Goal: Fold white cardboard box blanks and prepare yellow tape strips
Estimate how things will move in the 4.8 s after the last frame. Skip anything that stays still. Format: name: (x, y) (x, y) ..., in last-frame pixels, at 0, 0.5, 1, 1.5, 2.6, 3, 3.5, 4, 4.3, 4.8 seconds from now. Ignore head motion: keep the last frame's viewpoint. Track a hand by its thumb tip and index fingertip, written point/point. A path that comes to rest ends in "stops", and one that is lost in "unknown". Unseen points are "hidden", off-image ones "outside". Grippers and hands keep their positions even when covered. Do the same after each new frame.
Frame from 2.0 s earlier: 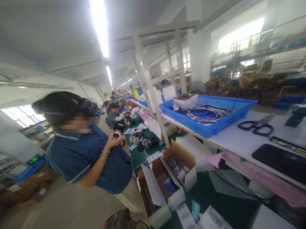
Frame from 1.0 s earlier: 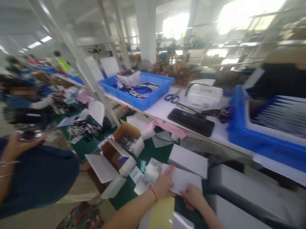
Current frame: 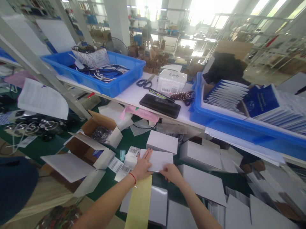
yellow sticker backing sheet: (140, 202) (140, 202) (140, 202) (139, 209) hidden hidden hidden hidden hidden hidden
left hand: (153, 172)/(149, 169) (152, 172)/(149, 170) (151, 173)/(149, 170) (136, 170)/(135, 169) outside outside outside outside outside outside
right hand: (160, 172)/(163, 176) (159, 172)/(161, 176) (157, 172)/(160, 175) (151, 183)/(154, 186) outside outside outside outside outside outside

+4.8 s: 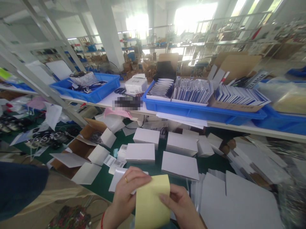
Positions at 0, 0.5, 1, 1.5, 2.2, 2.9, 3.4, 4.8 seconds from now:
yellow sticker backing sheet: (153, 201) (156, 199) (153, 205) (153, 209) (149, 207) (153, 197) (149, 198) (150, 197)
left hand: (146, 187)/(153, 182) (144, 190)/(151, 183) (150, 190)/(141, 206) (152, 191)/(146, 204) (151, 187)/(147, 199) (149, 177)/(149, 188) (146, 178)/(146, 188) (145, 171)/(144, 178)
right hand: (161, 196)/(154, 189) (161, 183)/(158, 188) (158, 189)/(160, 190) (159, 191)/(163, 201) (156, 191)/(159, 198) (161, 180)/(159, 187) (154, 178)/(152, 175) (158, 177)/(157, 181)

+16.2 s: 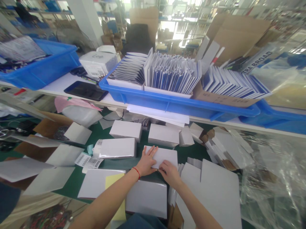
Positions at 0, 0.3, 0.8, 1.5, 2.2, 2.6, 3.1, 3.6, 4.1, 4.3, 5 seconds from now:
left hand: (156, 171)/(153, 167) (157, 171)/(153, 167) (156, 171)/(153, 167) (156, 171)/(153, 167) (155, 167)/(155, 170) (154, 167)/(155, 171) (153, 168)/(155, 171) (154, 167)/(158, 167) (156, 171)/(155, 171) (157, 169)/(157, 172) (159, 169)/(157, 173)

